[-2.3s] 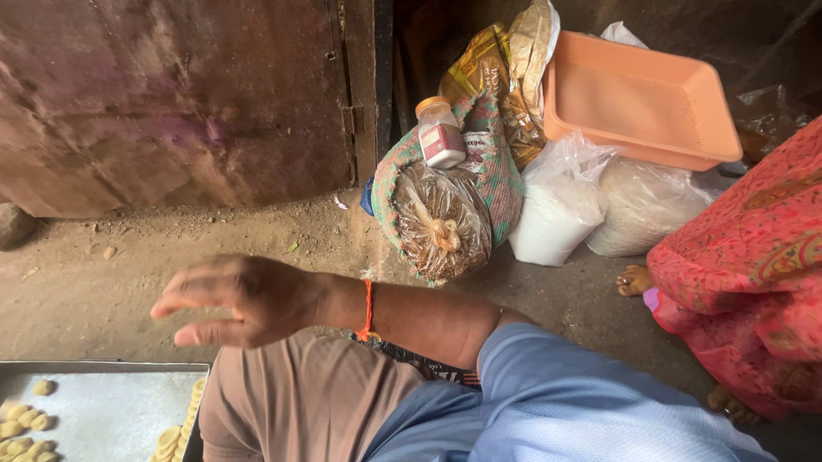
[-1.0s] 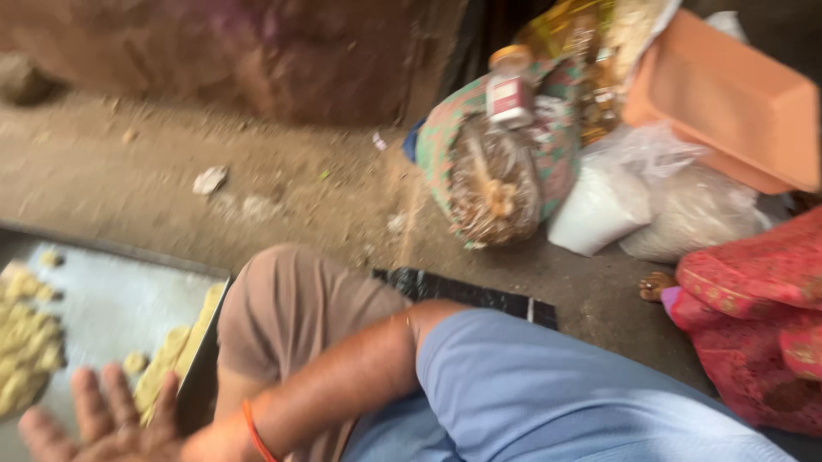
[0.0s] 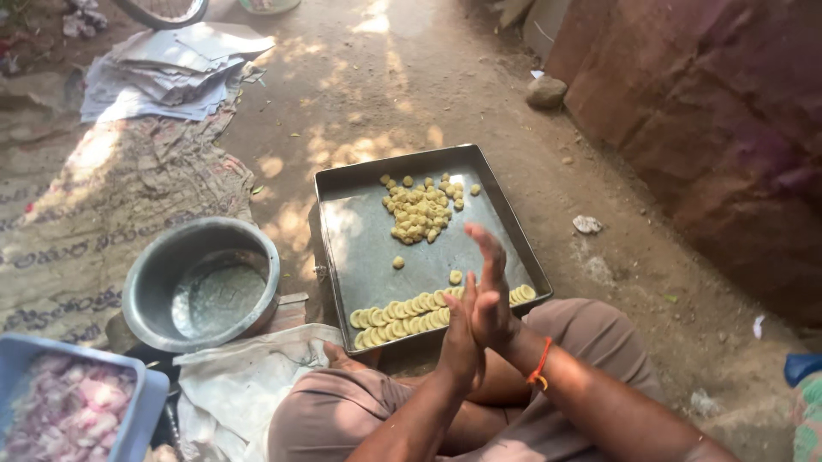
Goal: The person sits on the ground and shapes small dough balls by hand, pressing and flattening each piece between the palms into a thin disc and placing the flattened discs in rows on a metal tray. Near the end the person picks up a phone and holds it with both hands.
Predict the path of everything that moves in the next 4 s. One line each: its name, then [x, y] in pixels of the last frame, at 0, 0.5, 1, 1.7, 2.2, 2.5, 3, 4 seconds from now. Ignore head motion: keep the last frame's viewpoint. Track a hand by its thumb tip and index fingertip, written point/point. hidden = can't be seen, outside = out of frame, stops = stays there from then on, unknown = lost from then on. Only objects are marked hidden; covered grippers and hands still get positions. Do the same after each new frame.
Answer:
small yellow dough piece: hidden hidden [452, 323] [480, 363] [436, 324] [477, 263] hidden hidden
left hand: [447, 294]/[483, 273] [472, 285]/[504, 269] [406, 262]/[459, 259] [450, 297]/[502, 266] [404, 272]/[445, 249] [410, 270]/[420, 261] [425, 268]/[434, 263] [444, 289]/[459, 260]
right hand: [490, 309]/[477, 240] [516, 287]/[481, 230] [454, 322]/[452, 304] [541, 394]/[462, 311] [445, 310]/[442, 299] [475, 276]/[476, 265] [483, 289]/[477, 275] [464, 304]/[442, 256]

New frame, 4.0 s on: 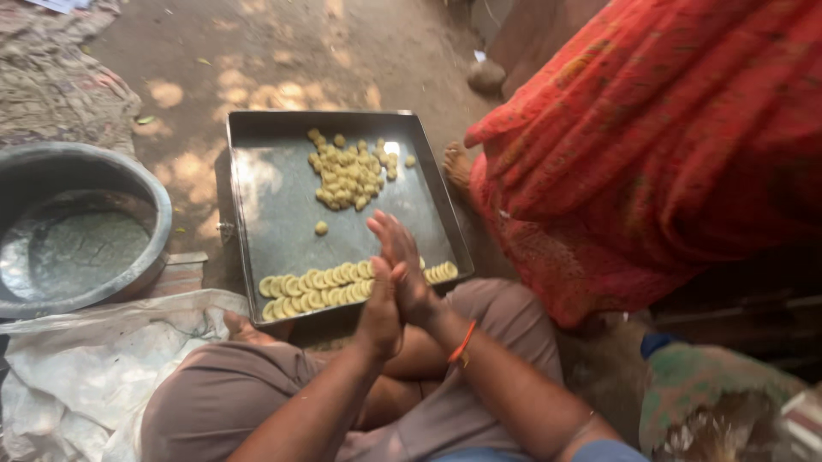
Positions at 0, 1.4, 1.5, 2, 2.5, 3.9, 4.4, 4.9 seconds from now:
small yellow dough piece: hidden hidden hidden [390, 284] [410, 326] hidden hidden hidden
left hand: [370, 260]/[387, 231] [375, 264]/[415, 240] [369, 259]/[423, 246] [324, 230]/[380, 216] [375, 255]/[437, 246] [337, 235]/[350, 227] [285, 217]/[290, 207] [333, 211]/[353, 210]
right hand: [393, 276]/[373, 224] [436, 306]/[375, 240] [448, 283]/[388, 230] [385, 285]/[380, 270] [456, 321]/[404, 264] [417, 265]/[414, 252] [299, 244]/[293, 212] [369, 268]/[359, 239]

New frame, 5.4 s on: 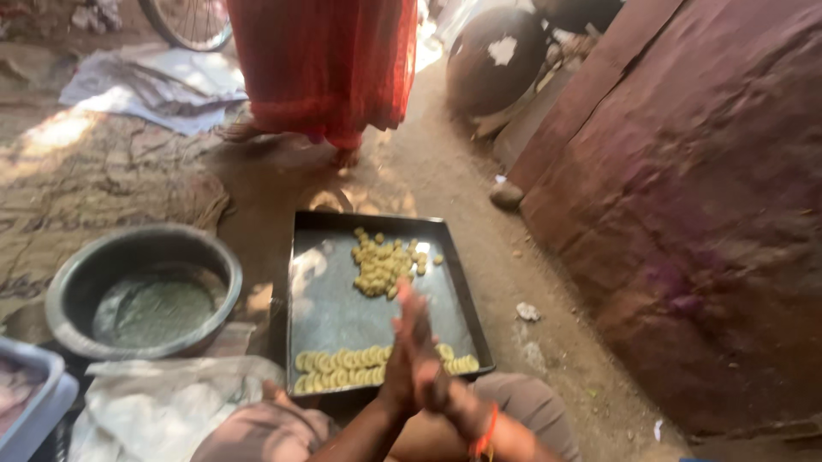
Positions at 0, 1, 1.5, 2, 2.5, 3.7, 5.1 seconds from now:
small yellow dough piece: hidden hidden hidden [402, 371] [428, 409] [454, 359] hidden
small yellow dough piece: [438, 259] [438, 259] [438, 259] [438, 259] [438, 259] [438, 259] [433, 309]
left hand: [413, 333]/[415, 294] [399, 342]/[430, 328] [424, 329]/[443, 321] [375, 309]/[422, 318] [409, 339]/[453, 329] [385, 324]/[359, 315] [404, 327]/[396, 322]
right hand: [423, 369]/[406, 311] [446, 351]/[438, 296] [448, 335]/[418, 326] [413, 364]/[412, 338] [465, 408]/[419, 347] [447, 356]/[446, 350] [426, 298]/[424, 298]

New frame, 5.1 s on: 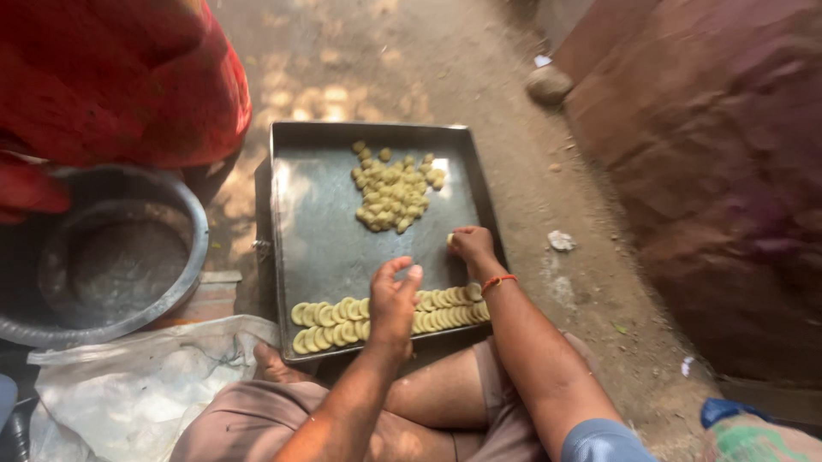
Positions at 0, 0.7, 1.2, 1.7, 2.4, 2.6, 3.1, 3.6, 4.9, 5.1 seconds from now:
small yellow dough piece: [452, 239] [413, 311] hidden hidden hidden hidden [423, 329] [438, 366] [440, 314] [476, 271]
left hand: [418, 271]/[409, 260] [411, 262]/[428, 252] [423, 304]/[446, 261] [438, 323]/[458, 272] [410, 307]/[446, 276] [426, 319]/[463, 287] [414, 284]/[429, 252] [430, 288]/[460, 288] [373, 270]/[382, 257] [402, 277]/[406, 269]
right hand: [444, 226]/[441, 225] [454, 266]/[448, 240] [455, 351]/[440, 260] [455, 371]/[463, 263] [501, 340]/[467, 253] [482, 389]/[431, 303] [433, 318]/[435, 304] [441, 336]/[429, 317] [434, 314]/[441, 300] [469, 273]/[472, 266]

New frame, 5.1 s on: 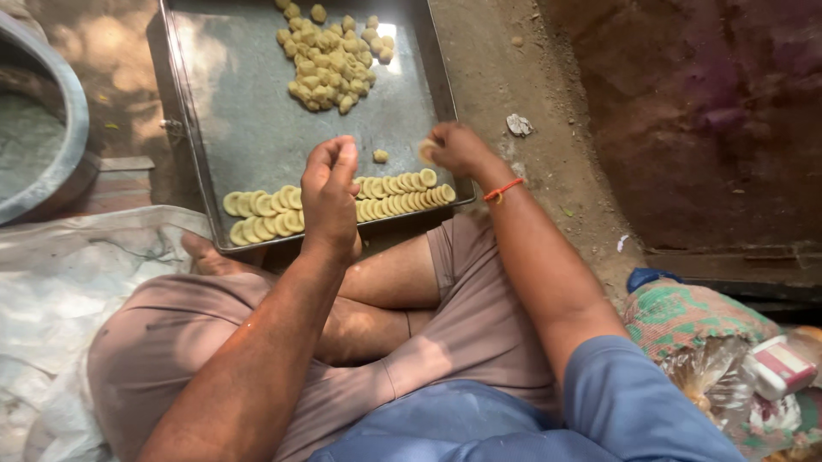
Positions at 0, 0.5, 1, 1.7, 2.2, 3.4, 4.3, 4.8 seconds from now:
small yellow dough piece: [380, 155] [380, 155] [387, 141] hidden hidden [347, 195] [367, 290] [368, 246]
left hand: [342, 148]/[347, 142] [348, 143]/[352, 139] [334, 130]/[333, 122] [349, 162]/[371, 119] [368, 180]/[405, 137] [335, 143]/[381, 115] [366, 185]/[451, 168] [328, 166]/[433, 166]
right hand: [420, 154]/[424, 148] [407, 165]/[399, 149] [376, 136]/[379, 141] [413, 249]/[369, 142] [417, 252]/[404, 118] [378, 197]/[373, 157] [492, 367]/[421, 241] [473, 178]/[427, 162]

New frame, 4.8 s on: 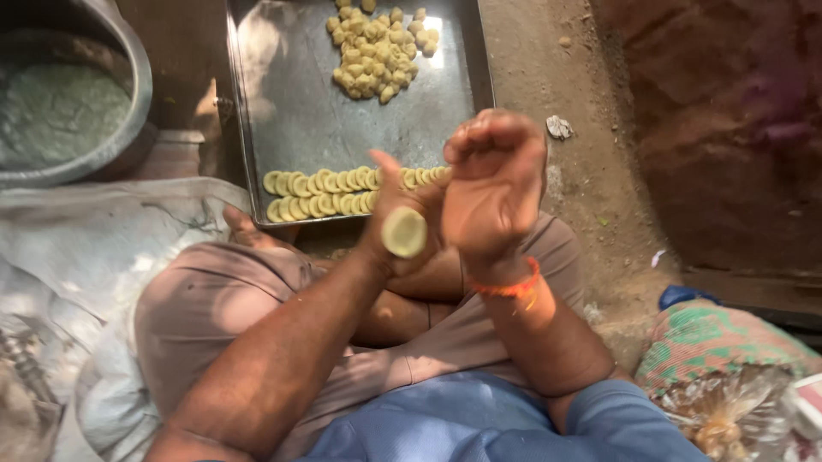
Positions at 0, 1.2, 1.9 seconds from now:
left hand: [370, 153]/[472, 160] [388, 128]/[376, 114] [332, 87]/[363, 82]
right hand: [515, 173]/[470, 154] outside [610, 43]/[633, 5]

